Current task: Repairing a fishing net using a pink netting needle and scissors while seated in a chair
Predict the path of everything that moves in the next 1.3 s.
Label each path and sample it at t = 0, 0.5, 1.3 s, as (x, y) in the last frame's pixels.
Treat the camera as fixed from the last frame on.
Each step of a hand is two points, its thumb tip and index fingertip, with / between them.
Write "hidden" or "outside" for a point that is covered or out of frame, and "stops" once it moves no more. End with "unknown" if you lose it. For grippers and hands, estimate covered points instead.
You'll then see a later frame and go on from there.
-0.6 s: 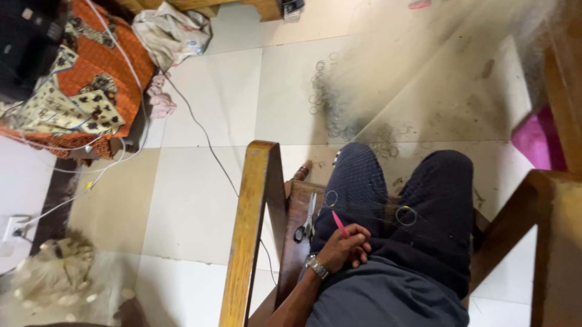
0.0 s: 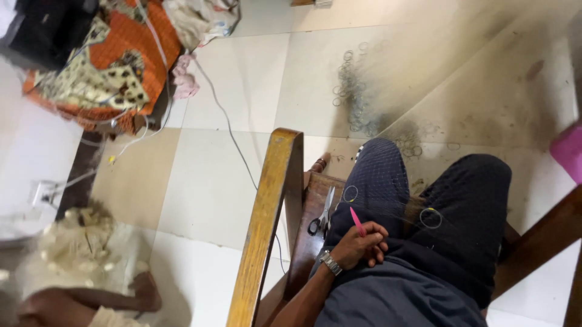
pink netting needle: (358, 223) (358, 227) (462, 212)
left hand: (382, 238)/(384, 236) (384, 238)/(387, 237) (399, 231)/(397, 226)
right hand: (520, 233)/(508, 198) (480, 212)/(490, 151) (455, 217)/(447, 214)

